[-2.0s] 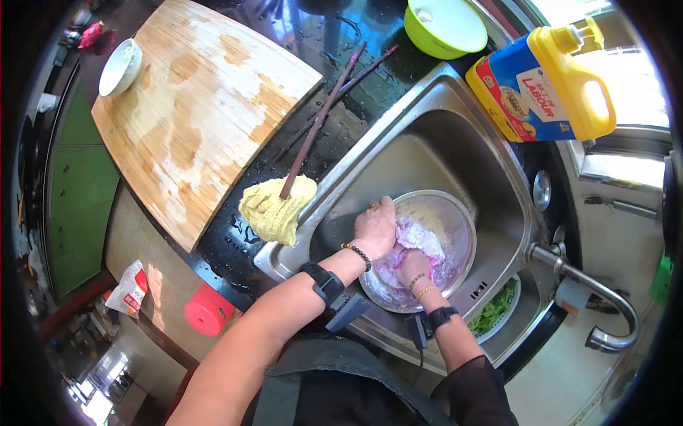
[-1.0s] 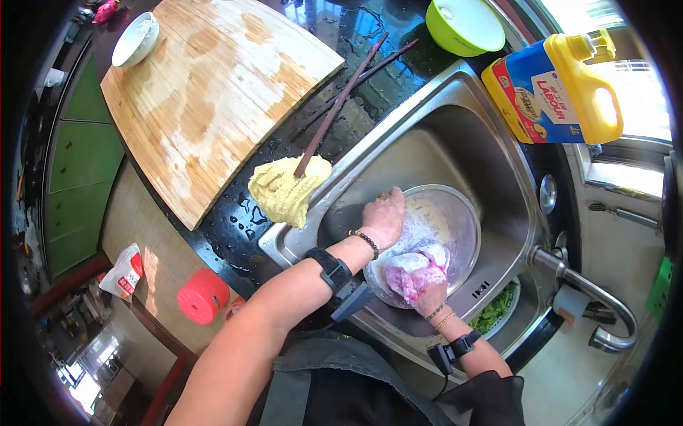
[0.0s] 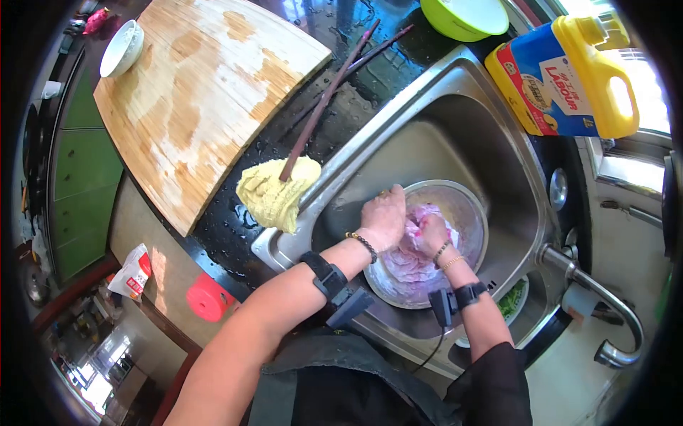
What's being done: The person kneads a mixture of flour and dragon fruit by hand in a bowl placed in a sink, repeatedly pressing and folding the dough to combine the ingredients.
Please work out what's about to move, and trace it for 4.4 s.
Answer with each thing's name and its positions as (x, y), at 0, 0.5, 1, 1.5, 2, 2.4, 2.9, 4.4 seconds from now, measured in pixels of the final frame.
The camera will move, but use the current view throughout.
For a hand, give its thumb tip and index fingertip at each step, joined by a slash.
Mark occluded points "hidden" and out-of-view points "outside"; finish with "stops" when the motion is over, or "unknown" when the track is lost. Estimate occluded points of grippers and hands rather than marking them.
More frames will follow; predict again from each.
right hand: (405, 226)/(409, 220) (434, 246)/(433, 236) (414, 268)/(422, 259) (395, 261)/(405, 255) (460, 214)/(450, 221) (428, 207)/(427, 211) (412, 262)/(423, 257) (436, 233)/(447, 217)

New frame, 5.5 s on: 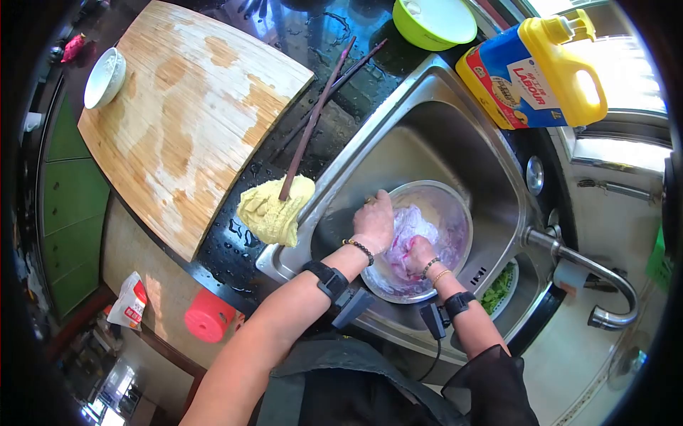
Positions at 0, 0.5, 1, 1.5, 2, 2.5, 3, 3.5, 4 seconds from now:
pink and white dough: (412, 236) (412, 240) (407, 250) (406, 244) (406, 266) (414, 249) (411, 250) (421, 249) (417, 257)
right hand: (400, 255)/(411, 253) (376, 255)/(382, 253) (392, 276)/(394, 269) (396, 233)/(398, 226) (407, 285)/(413, 277) (379, 254)/(385, 256) (439, 232)/(439, 235) (378, 227)/(378, 229) (388, 279)/(391, 283)

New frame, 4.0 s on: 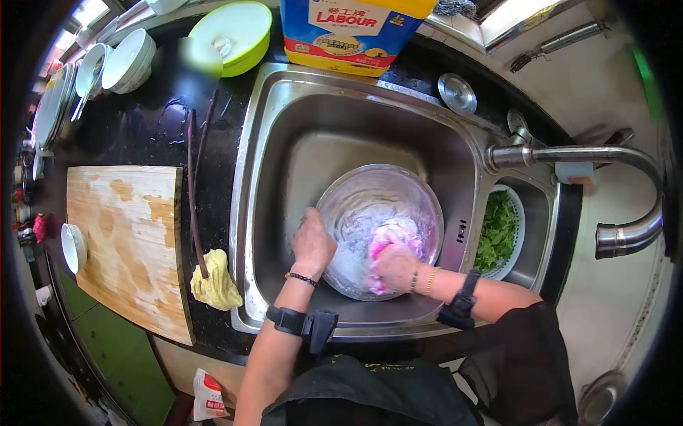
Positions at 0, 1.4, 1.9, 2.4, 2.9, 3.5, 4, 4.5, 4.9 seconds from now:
pink and white dough: (391, 244) (368, 226) (377, 235) (378, 246) (378, 237) (363, 231) (388, 258) (371, 249) (376, 228)
right hand: (371, 280)/(378, 281) (348, 213)/(350, 204) (377, 240)/(381, 223) (370, 262)/(371, 256) (343, 254)/(347, 254) (340, 218)/(342, 214) (390, 268)/(394, 266) (361, 266)/(360, 260) (355, 244)/(356, 235)

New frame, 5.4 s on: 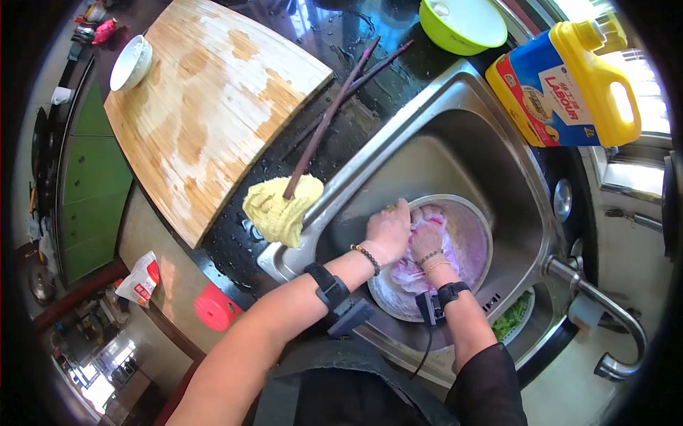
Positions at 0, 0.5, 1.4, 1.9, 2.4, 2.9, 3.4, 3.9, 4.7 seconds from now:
pink and white dough: (423, 249) (424, 271) (426, 252) (430, 250) (421, 273) (427, 279) (430, 265) (416, 259) (420, 282)
right hand: (407, 223)/(413, 215) (404, 285)/(408, 287) (413, 248)/(415, 246) (424, 231)/(431, 222) (411, 283)/(417, 274) (394, 286)/(405, 282) (385, 255)/(391, 249) (398, 231)/(402, 222) (410, 295)/(411, 283)

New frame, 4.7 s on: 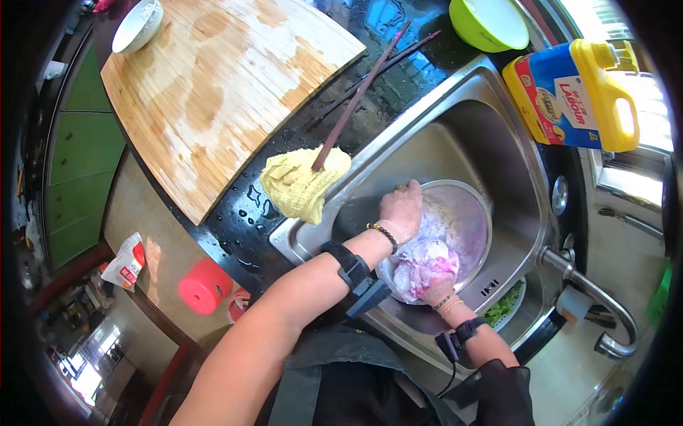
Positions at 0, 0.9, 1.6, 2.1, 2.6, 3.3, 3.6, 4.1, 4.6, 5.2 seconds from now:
pink and white dough: (424, 265) (434, 236) (441, 255) (430, 242) (433, 230) (428, 241) (431, 267) (432, 243) (436, 236) (428, 248)
right hand: (414, 278)/(415, 266) (399, 218)/(403, 216) (451, 267)/(460, 260) (415, 260)/(420, 254) (399, 230)/(404, 227) (429, 214)/(438, 210) (433, 279)/(441, 269) (412, 257)/(414, 256) (420, 226)/(423, 220) (399, 226)/(399, 219)

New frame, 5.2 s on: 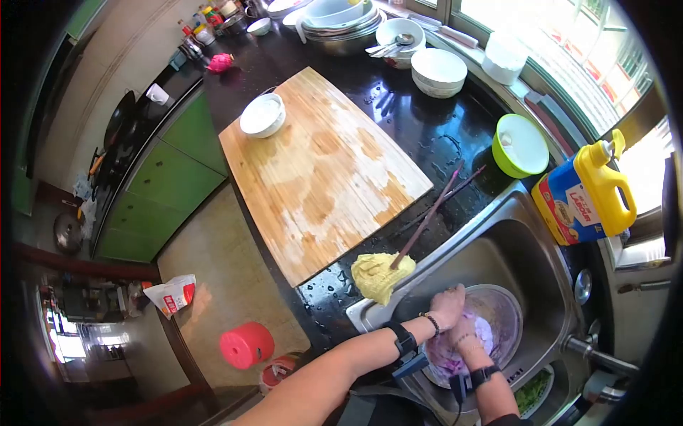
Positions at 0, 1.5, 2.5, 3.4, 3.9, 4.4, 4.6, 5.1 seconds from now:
pink and white dough: (465, 341) (471, 331) (464, 343) (472, 322) (460, 354) (461, 353) (463, 350) (468, 334)
right hand: (444, 321)/(445, 316) (481, 312)/(494, 304) (436, 345)/(441, 346) (465, 308)/(470, 304) (447, 354)/(456, 353) (445, 364)/(446, 355) (446, 359)/(444, 348) (445, 318)/(449, 319)

